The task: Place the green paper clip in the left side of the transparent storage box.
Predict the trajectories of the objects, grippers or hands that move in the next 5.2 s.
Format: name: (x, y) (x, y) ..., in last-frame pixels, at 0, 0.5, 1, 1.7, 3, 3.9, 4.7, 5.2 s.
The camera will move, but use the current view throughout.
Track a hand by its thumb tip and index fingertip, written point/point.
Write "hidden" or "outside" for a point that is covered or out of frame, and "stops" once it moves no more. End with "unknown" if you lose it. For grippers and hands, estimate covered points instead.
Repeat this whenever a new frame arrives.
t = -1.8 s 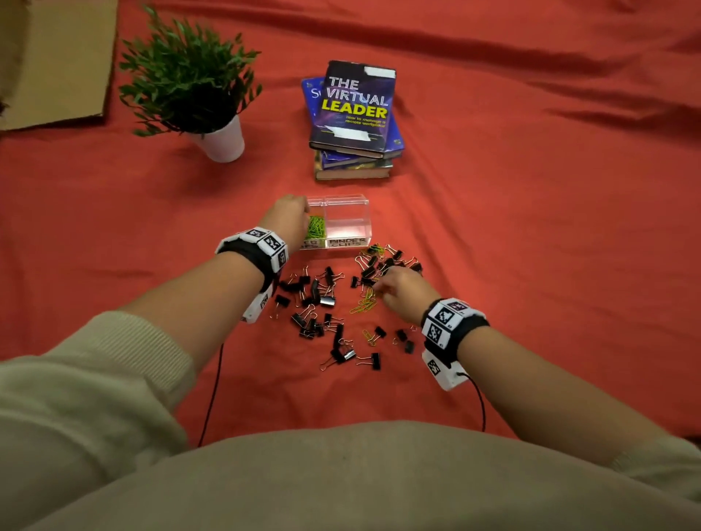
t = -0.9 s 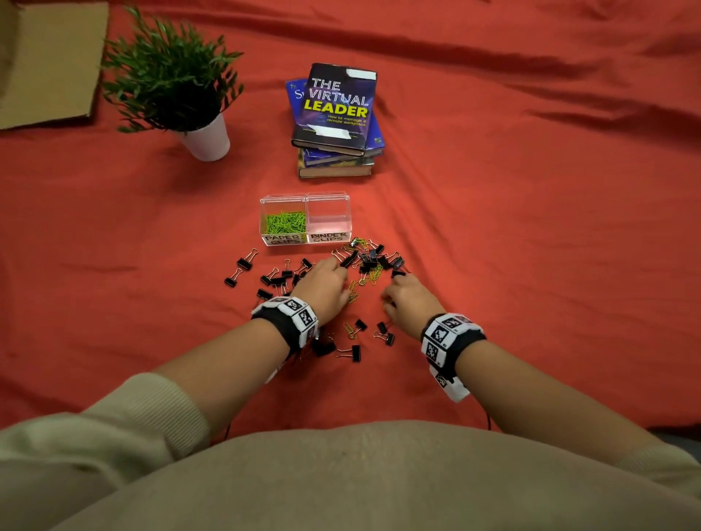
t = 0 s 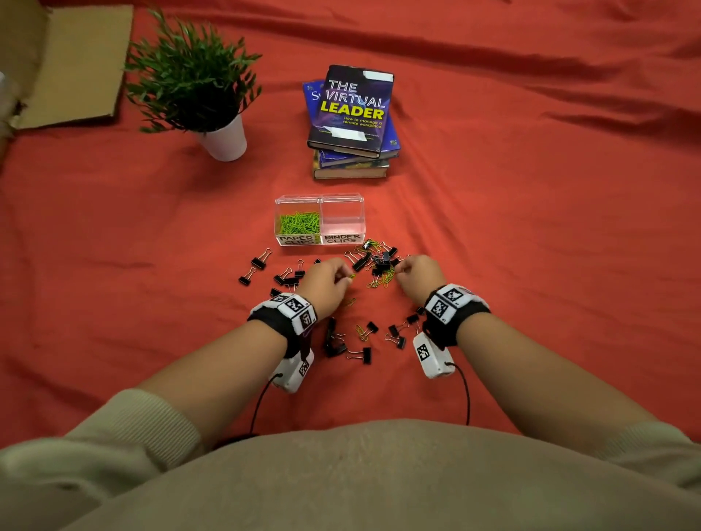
left hand: (349, 278)/(351, 277) (337, 276)/(345, 284) (344, 302)/(342, 295) (278, 256)/(278, 260) (354, 293)/(350, 279) (337, 273)/(343, 271) (360, 328)/(355, 320) (344, 274)/(356, 272)
right hand: (402, 272)/(396, 279) (373, 288)/(377, 275) (380, 285)/(379, 288) (300, 217)/(291, 216) (386, 299)/(389, 295) (373, 298)/(379, 295) (395, 312)/(387, 308) (374, 280)/(372, 271)

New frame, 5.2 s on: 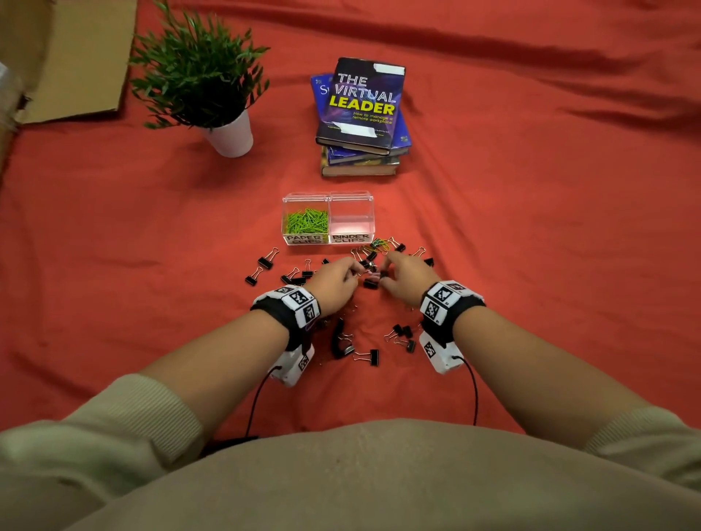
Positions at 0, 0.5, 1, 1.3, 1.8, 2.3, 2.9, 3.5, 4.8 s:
small bunch of green paper clips: (381, 245) (381, 245) (381, 245) (381, 245) (383, 245) (387, 266) (394, 268) hidden hidden
left hand: (353, 275)/(365, 274) (380, 275)/(373, 269) (385, 296)/(375, 288) (378, 295)/(370, 285) (372, 295)/(369, 289) (362, 256)/(370, 251) (360, 266)/(363, 255) (356, 264)/(370, 243) (288, 210)/(297, 208)
right hand: (383, 281)/(381, 272) (385, 283)/(385, 277) (400, 280)/(405, 276) (387, 294)/(389, 288) (390, 249)/(386, 242) (395, 263)/(398, 267) (402, 250)/(400, 253) (393, 272)/(395, 271) (328, 222)/(309, 218)

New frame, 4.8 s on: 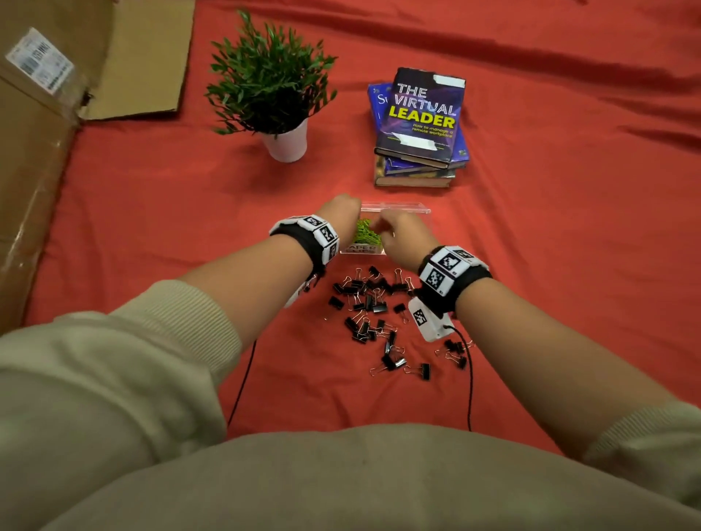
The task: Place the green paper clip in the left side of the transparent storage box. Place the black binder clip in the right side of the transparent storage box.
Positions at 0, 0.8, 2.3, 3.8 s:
left hand: (347, 220)/(354, 218) (361, 312)/(361, 283) (353, 302)/(356, 289) (383, 292)/(392, 284)
right hand: (390, 235)/(370, 230) (386, 313)/(378, 295) (407, 292)/(421, 272) (421, 231)/(415, 224)

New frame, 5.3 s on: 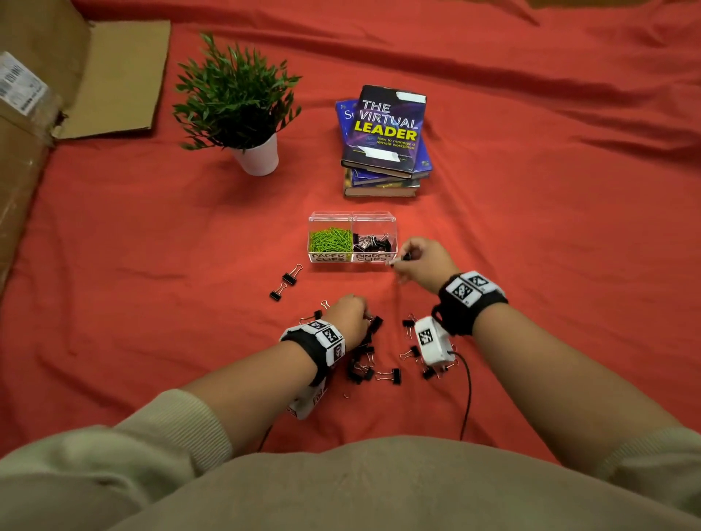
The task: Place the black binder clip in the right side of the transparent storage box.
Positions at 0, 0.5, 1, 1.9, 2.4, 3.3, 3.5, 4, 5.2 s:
left hand: (366, 317)/(365, 312) (359, 248)/(361, 245) (379, 242)/(378, 231) (354, 341)/(359, 331) (352, 330)/(356, 327) (381, 243)/(386, 237) (392, 308)/(395, 298) (404, 372)/(403, 349) (368, 356)/(381, 350)
right hand: (393, 267)/(401, 261) (387, 238)/(383, 231) (404, 329)/(409, 314) (397, 348)/(392, 337) (388, 295)/(388, 289) (433, 347)/(434, 320) (431, 379)/(437, 335) (414, 372)/(416, 351) (377, 243)/(376, 234)

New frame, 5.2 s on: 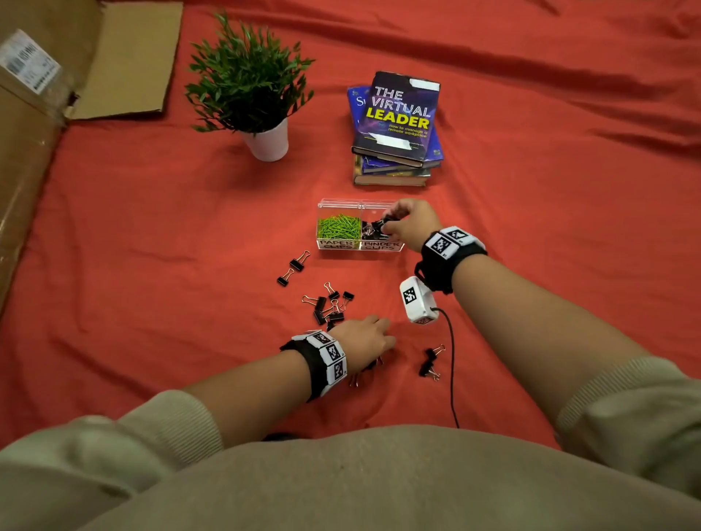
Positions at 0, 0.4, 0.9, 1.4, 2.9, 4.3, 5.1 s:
pair of black binder clips: (428, 362) (428, 362) (418, 370) (407, 330) hidden hidden hidden
left hand: (374, 343)/(386, 338) (369, 333)/(383, 323) (382, 302)/(382, 295) (381, 209)/(382, 208) (335, 306)/(356, 295) (283, 284)/(283, 277) (297, 269)/(291, 262)
right hand: (386, 231)/(386, 221) (408, 308)/(401, 293) (424, 373)/(417, 362) (409, 330)/(410, 329) (379, 278)/(379, 260) (346, 296)/(347, 296) (328, 296)/(330, 279)

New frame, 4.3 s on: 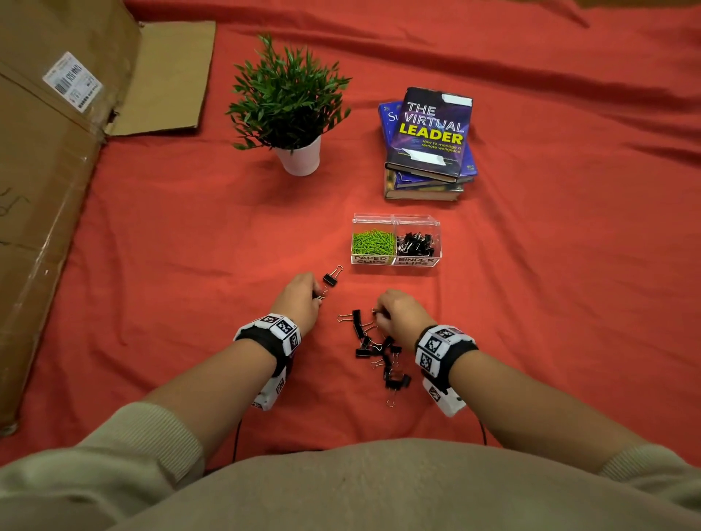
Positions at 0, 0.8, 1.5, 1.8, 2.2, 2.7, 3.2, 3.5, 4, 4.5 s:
black binder clip: (330, 279) (334, 275) (374, 265) (418, 231) hidden hidden hidden hidden hidden hidden
black binder clip: (356, 317) (356, 317) (393, 305) (443, 245) (429, 226) hidden hidden hidden hidden hidden
black binder clip: hidden hidden hidden (396, 336) (396, 336) (396, 336) (397, 335) (427, 242) hidden hidden
bunch of black binder clips: (364, 350) (364, 350) (364, 350) (364, 350) (364, 350) (364, 350) (372, 346) (373, 349) (370, 320) (404, 236)
left hand: (318, 299)/(317, 292) (331, 284)/(325, 276) (375, 270)/(371, 266) (416, 237)/(411, 232) (407, 241)/(406, 240) (374, 338)/(374, 331) (375, 354)/(372, 337) (372, 354)/(374, 343) (371, 323)/(374, 318) (405, 238)/(407, 233)
right hand: (381, 313)/(382, 312) (365, 313)/(365, 295) (390, 313)/(386, 301) (438, 256)/(444, 240) (428, 235)/(424, 224) (404, 299)/(396, 292) (399, 335)/(391, 326) (430, 243)/(428, 241) (402, 309)/(396, 310) (409, 352)/(409, 345)

